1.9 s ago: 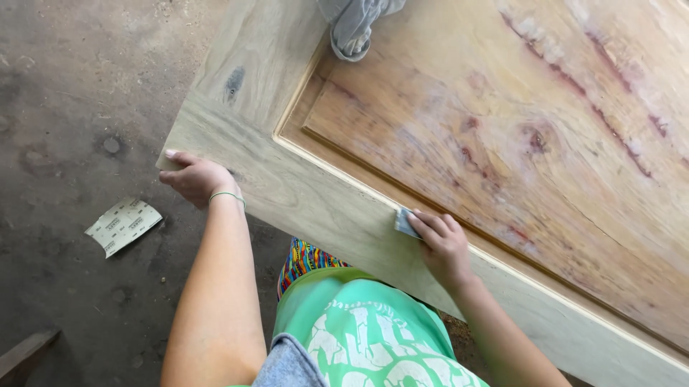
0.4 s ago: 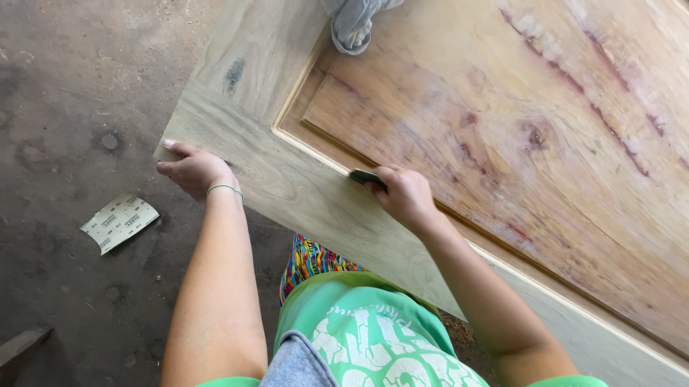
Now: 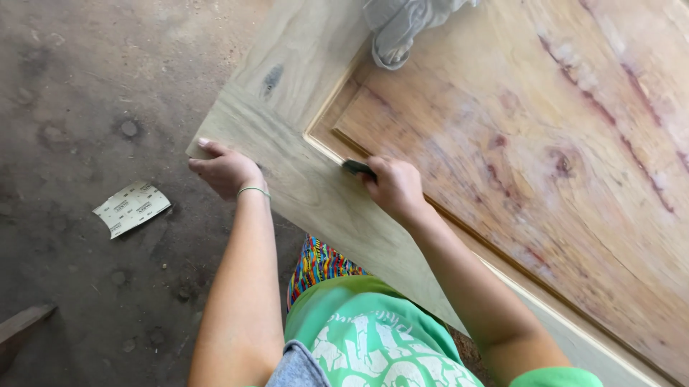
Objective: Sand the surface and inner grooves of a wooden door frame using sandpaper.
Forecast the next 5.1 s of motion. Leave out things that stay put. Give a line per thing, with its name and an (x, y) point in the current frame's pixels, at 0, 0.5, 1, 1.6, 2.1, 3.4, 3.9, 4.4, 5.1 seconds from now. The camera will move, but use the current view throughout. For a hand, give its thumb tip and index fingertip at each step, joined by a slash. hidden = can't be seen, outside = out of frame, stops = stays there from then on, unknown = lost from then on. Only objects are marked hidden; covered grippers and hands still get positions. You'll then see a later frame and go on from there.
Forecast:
small folded piece of dark sandpaper: (358, 169) (356, 162) (314, 139) (418, 210) (507, 273) (501, 276) (498, 275) (474, 263) (385, 204)
left hand: (201, 141)/(200, 156) (195, 140)/(192, 155) (195, 138)/(193, 153) (214, 165)/(205, 169) (273, 218)/(266, 216) (271, 217)/(266, 217) (271, 216)/(264, 217) (273, 214)/(269, 214) (283, 213)/(281, 214)
right hand: (364, 178)/(369, 171) (359, 173)/(365, 166) (323, 150)/(329, 148) (424, 219)/(428, 213) (502, 285)/(508, 280) (495, 285)/(499, 276) (491, 278)/(500, 271) (468, 261)/(476, 258) (379, 203)/(391, 201)

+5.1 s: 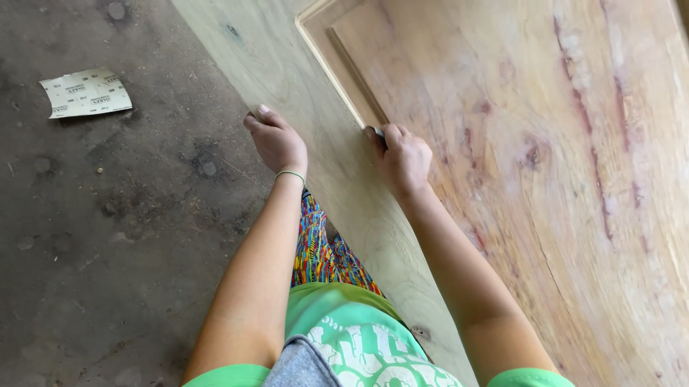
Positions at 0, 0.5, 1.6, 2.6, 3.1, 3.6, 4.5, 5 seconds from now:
small folded piece of dark sandpaper: (378, 137) (438, 226) (385, 147) (386, 144) (432, 221) (451, 271) (424, 226) (406, 195)
left hand: (264, 107)/(260, 112) (259, 110)/(252, 114) (272, 117)/(264, 122) (281, 121)/(269, 125) (279, 116)/(267, 119) (280, 121)/(269, 120) (287, 129)/(277, 127) (291, 126)/(279, 125)
right hand: (372, 133)/(385, 136) (429, 222)/(441, 222) (387, 154)/(397, 155) (396, 151)/(397, 151) (435, 225)/(440, 223) (457, 277)/(459, 267) (433, 235)/(431, 231) (417, 204)/(416, 204)

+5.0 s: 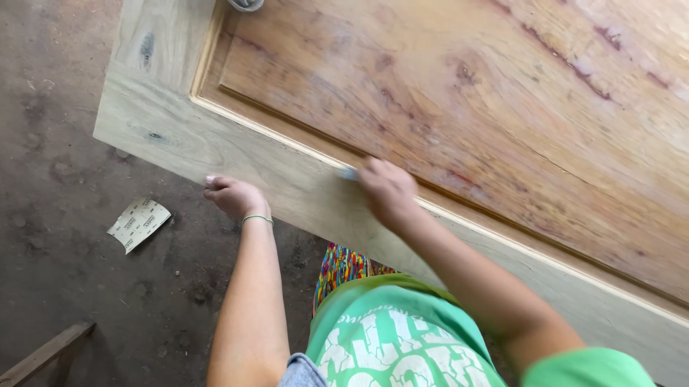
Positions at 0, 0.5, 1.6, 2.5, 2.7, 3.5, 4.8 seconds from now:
small folded piece of dark sandpaper: (349, 174) (329, 161) (518, 230) (517, 236) (508, 232) (356, 166) (354, 165)
left hand: (215, 177)/(214, 180) (216, 180)/(214, 183) (202, 186)/(207, 180) (209, 179)/(206, 181) (210, 178)/(207, 181) (222, 181)/(218, 183) (261, 185)/(234, 160)
right hand: (364, 176)/(363, 177) (351, 163)/(347, 165) (531, 231)/(525, 225) (504, 236)/(516, 226) (495, 230)/(504, 224) (352, 169)/(360, 163) (346, 170)/(355, 159)

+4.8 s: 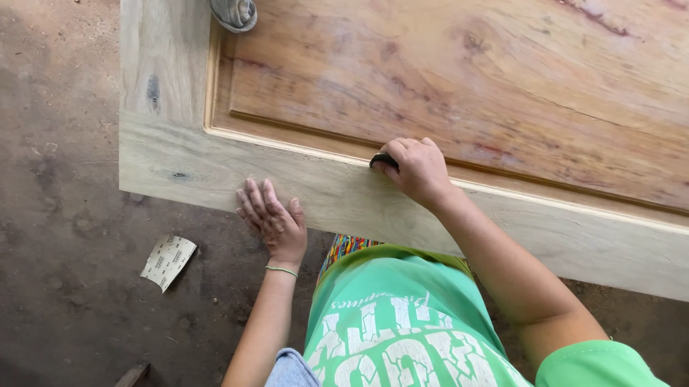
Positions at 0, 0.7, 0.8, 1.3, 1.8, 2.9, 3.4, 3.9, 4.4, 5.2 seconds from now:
small folded piece of dark sandpaper: (384, 161) (344, 144) (359, 145) (356, 150) (293, 137) (474, 176) (602, 194) (583, 188) (577, 183) (582, 172)
left hand: (297, 199)/(267, 181) (293, 199)/(266, 179) (293, 199)/(266, 178) (294, 198)/(266, 179) (295, 197)/(267, 178) (397, 188)/(388, 168) (395, 233)/(365, 204) (391, 234)/(362, 209) (382, 232)/(362, 211) (373, 234)/(363, 211)
right hand: (377, 167)/(384, 155) (339, 153)/(352, 144) (351, 154)/(365, 146) (350, 157)/(357, 146) (295, 146)/(300, 136) (471, 180)/(485, 175) (595, 197)/(601, 191) (576, 186)/(583, 183) (574, 188)/(576, 177) (575, 167)/(585, 163)

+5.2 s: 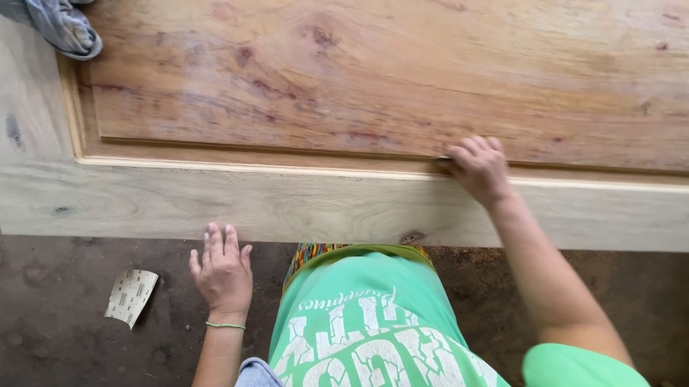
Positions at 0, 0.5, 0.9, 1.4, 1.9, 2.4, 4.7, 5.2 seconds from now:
small folded piece of dark sandpaper: (445, 160) (352, 159) (142, 139) (181, 121) (178, 137) (176, 154) (576, 168) (471, 168)
left hand: (246, 250)/(228, 228) (245, 248)/(231, 229) (235, 254)/(232, 232) (229, 256)/(220, 232) (227, 257)/(218, 234) (225, 257)/(216, 236) unknown
right hand: (438, 157)/(445, 151) (350, 161)/(363, 155) (150, 140)/(155, 133) (172, 130)/(180, 113) (89, 135)/(93, 132) (176, 155)/(175, 149) (563, 171)/(584, 171) (467, 171)/(482, 170)

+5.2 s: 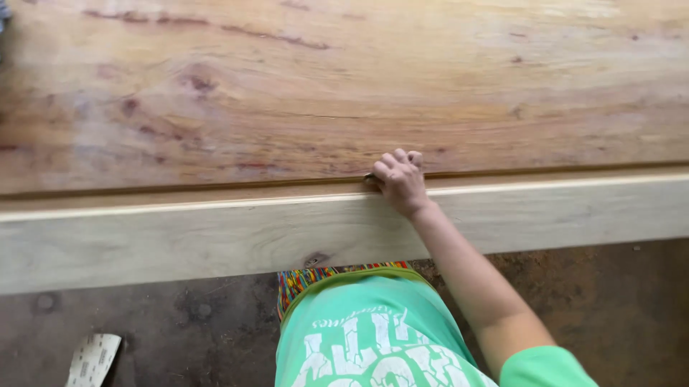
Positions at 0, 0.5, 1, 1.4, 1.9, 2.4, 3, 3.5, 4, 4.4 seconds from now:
small folded piece of dark sandpaper: (371, 177) (386, 176) (524, 169) (405, 177) (463, 174) (435, 194) (350, 194) (316, 196) (441, 195) (372, 205)
right hand: (370, 181)/(379, 178) (379, 171)/(385, 168) (512, 166)/(523, 159) (401, 179)/(408, 172) (448, 165)/(461, 170) (435, 188)/(430, 188) (361, 189)/(356, 193) (329, 194)/(319, 197) (440, 194)/(446, 188) (361, 233)/(370, 199)

